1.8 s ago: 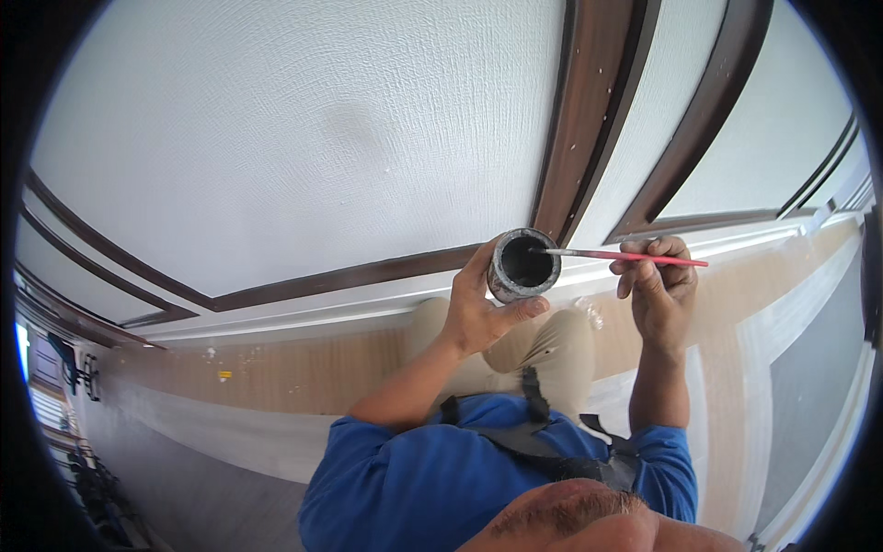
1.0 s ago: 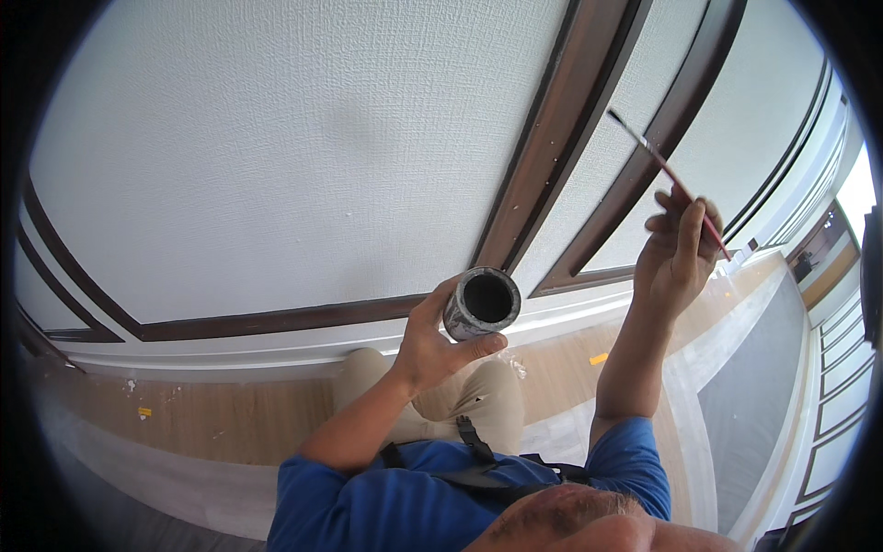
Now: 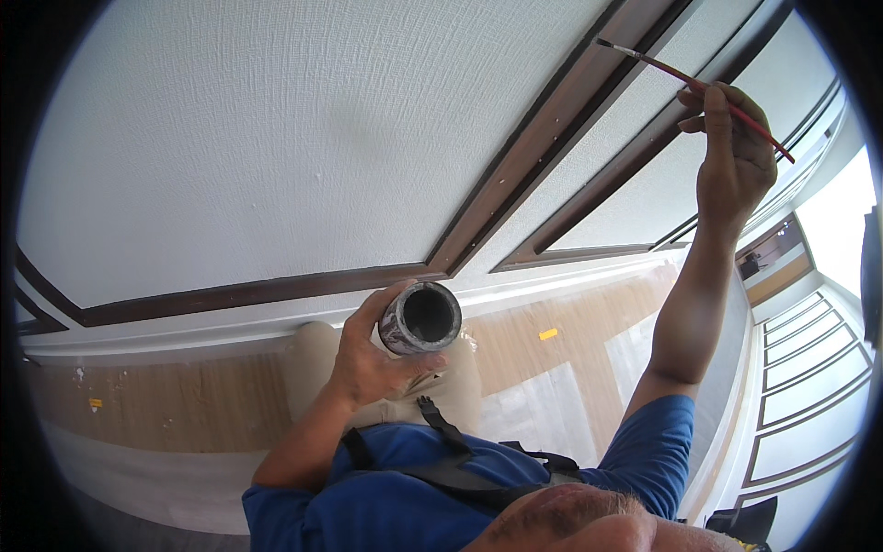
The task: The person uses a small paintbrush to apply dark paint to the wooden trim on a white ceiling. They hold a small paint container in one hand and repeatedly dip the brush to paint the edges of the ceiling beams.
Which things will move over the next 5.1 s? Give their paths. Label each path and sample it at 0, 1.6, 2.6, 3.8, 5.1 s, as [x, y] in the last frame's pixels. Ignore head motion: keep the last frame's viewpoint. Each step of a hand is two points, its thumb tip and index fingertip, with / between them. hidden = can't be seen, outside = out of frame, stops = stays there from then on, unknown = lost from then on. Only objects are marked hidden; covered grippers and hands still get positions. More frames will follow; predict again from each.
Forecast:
thin red paintbrush: [698, 86] [703, 74] [702, 74] [696, 68] [827, 220]
right hand: [713, 96]/[711, 84] [716, 85]/[715, 71] [716, 84]/[715, 71] [717, 86]/[712, 67] [835, 248]/[843, 229]

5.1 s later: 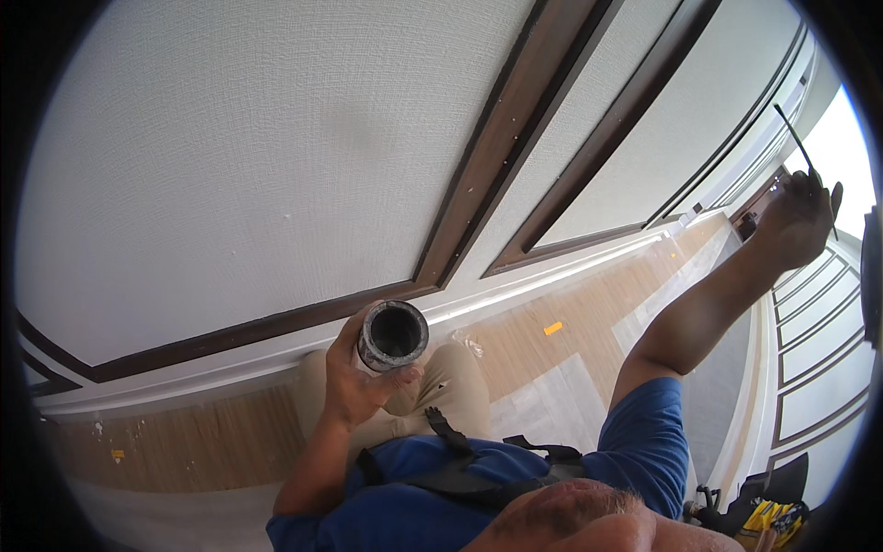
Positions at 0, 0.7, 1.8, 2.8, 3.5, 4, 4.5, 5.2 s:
thin red paintbrush: [810, 167] [631, 31] [639, 23] [640, 19] [639, 18] [626, 18] [641, 18] [644, 20]
right hand: [822, 195]/[828, 173] [659, 27]/[669, 13] [668, 21]/[673, 4] [662, 13]/[668, 5] [655, 7]/[664, 0] [643, 10]/[653, 1] [652, 10]/[665, 6] [644, 11]/[662, 12]

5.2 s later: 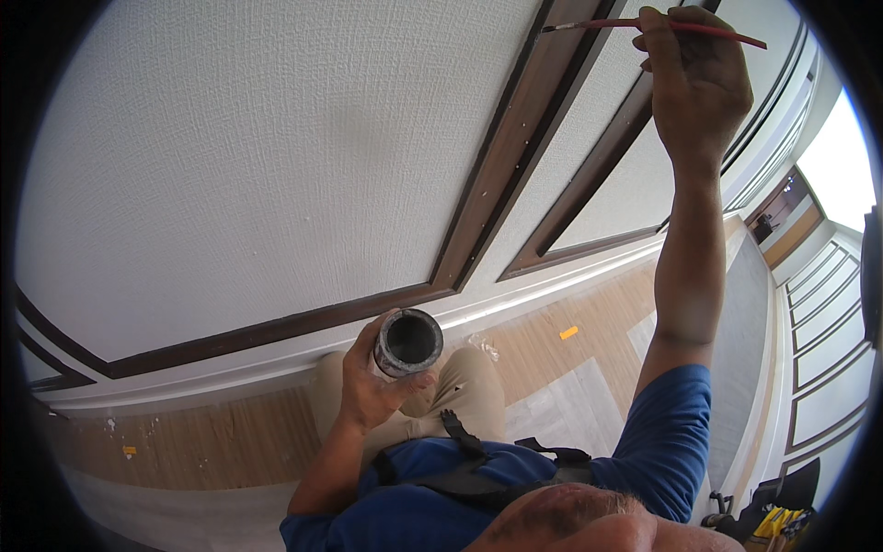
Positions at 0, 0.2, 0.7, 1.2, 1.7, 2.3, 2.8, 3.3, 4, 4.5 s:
small paint can: [407, 344] [407, 344] [406, 344] [407, 342] [398, 342] [413, 344] [418, 355] [421, 358] [416, 352] [414, 331]
thin red paintbrush: [654, 23] [645, 26] [659, 32] [648, 39] [645, 141] [606, 304] [522, 340] [515, 344] [538, 314] [508, 293]
left hand: [435, 379]/[398, 313] [435, 379]/[397, 314] [432, 380]/[396, 315] [431, 378]/[398, 314] [426, 378]/[394, 317] [443, 383]/[398, 306] [449, 396]/[397, 307] [450, 398]/[399, 311] [448, 390]/[393, 305] [451, 371]/[387, 288]
right hand: [653, 14]/[671, 14] [648, 15]/[667, 13] [656, 30]/[675, 19] [650, 31]/[664, 26] [648, 21]/[656, 24] [651, 307]/[667, 280] [505, 352]/[520, 348] [502, 355]/[511, 350] [531, 324]/[543, 310] [541, 278]/[537, 273]

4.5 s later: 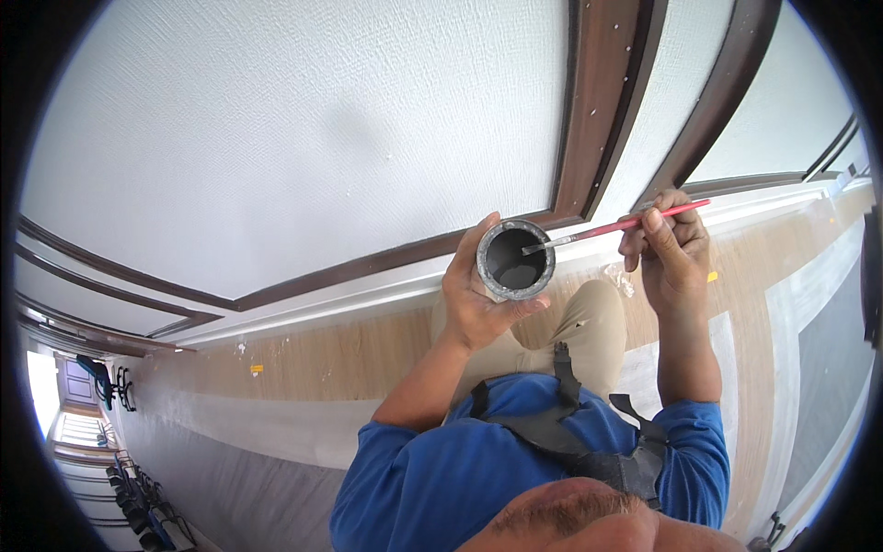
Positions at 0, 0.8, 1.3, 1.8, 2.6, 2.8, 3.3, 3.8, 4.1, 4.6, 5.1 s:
small paint can: [515, 261] [506, 272] [492, 277] stops
left hand: [547, 308]/[491, 214] [533, 317]/[497, 233] [518, 317]/[485, 239] stops

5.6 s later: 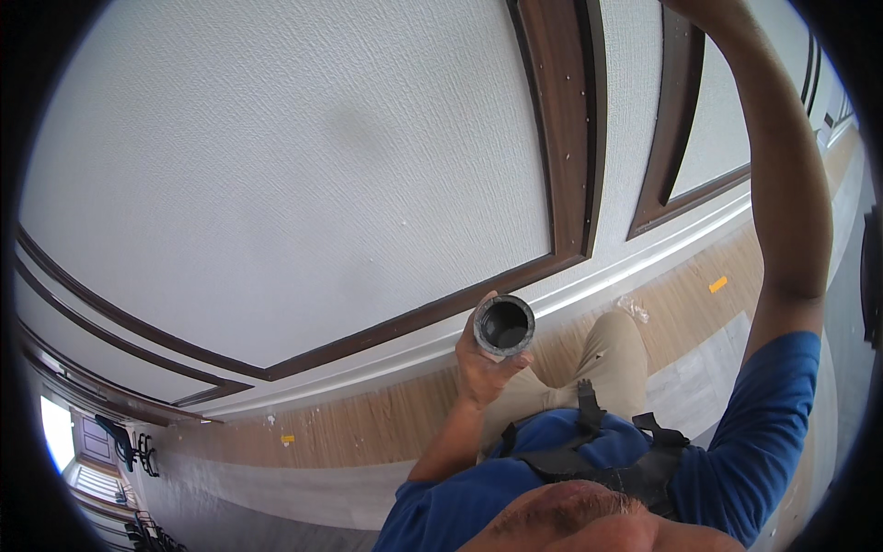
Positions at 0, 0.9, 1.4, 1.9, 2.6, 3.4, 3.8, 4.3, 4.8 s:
small paint can: [504, 327] [501, 334] [497, 334] [493, 336] [491, 343] [496, 338] [499, 323] [556, 270] hidden
left hand: [531, 358]/[492, 296] [530, 367]/[489, 300] [525, 369]/[486, 301] [522, 370]/[482, 303] [521, 376]/[480, 309] [526, 371]/[485, 305] [528, 354]/[493, 292] [591, 338]/[556, 228] unknown

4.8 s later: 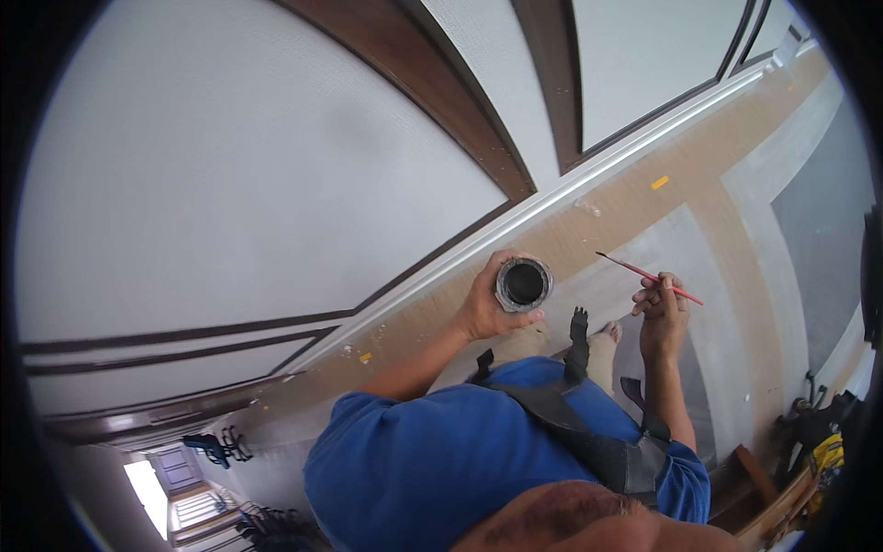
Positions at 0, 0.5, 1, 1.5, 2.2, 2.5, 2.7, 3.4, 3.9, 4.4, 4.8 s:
small paint can: [523, 284] [585, 353] [566, 409] [546, 406] [572, 429] [568, 433] [568, 443] [528, 431] [584, 422] [610, 416] [610, 411]
thin red paintbrush: [650, 277] [739, 341] [695, 431] [658, 481] [704, 450] [720, 422] [711, 427] [732, 366] [748, 314] [725, 350] [712, 366]
left hand: [537, 312]/[520, 252] [607, 386]/[588, 322] [575, 437]/[574, 387] [548, 434]/[563, 383] [581, 462]/[584, 409] [586, 461]/[577, 415] [586, 470]/[573, 421] [557, 448]/[524, 409] [616, 430]/[575, 401] [642, 425]/[601, 394] [641, 421]/[599, 394]
right hand: [665, 277]/[655, 270] [748, 353]/[744, 334] [699, 442]/[702, 425] [654, 486]/[662, 473] [711, 458]/[711, 445] [727, 432]/[727, 415] [720, 435]/[721, 417] [747, 376]/[743, 354] [767, 317]/[756, 301] [748, 347]/[738, 335] [734, 363]/[724, 353]

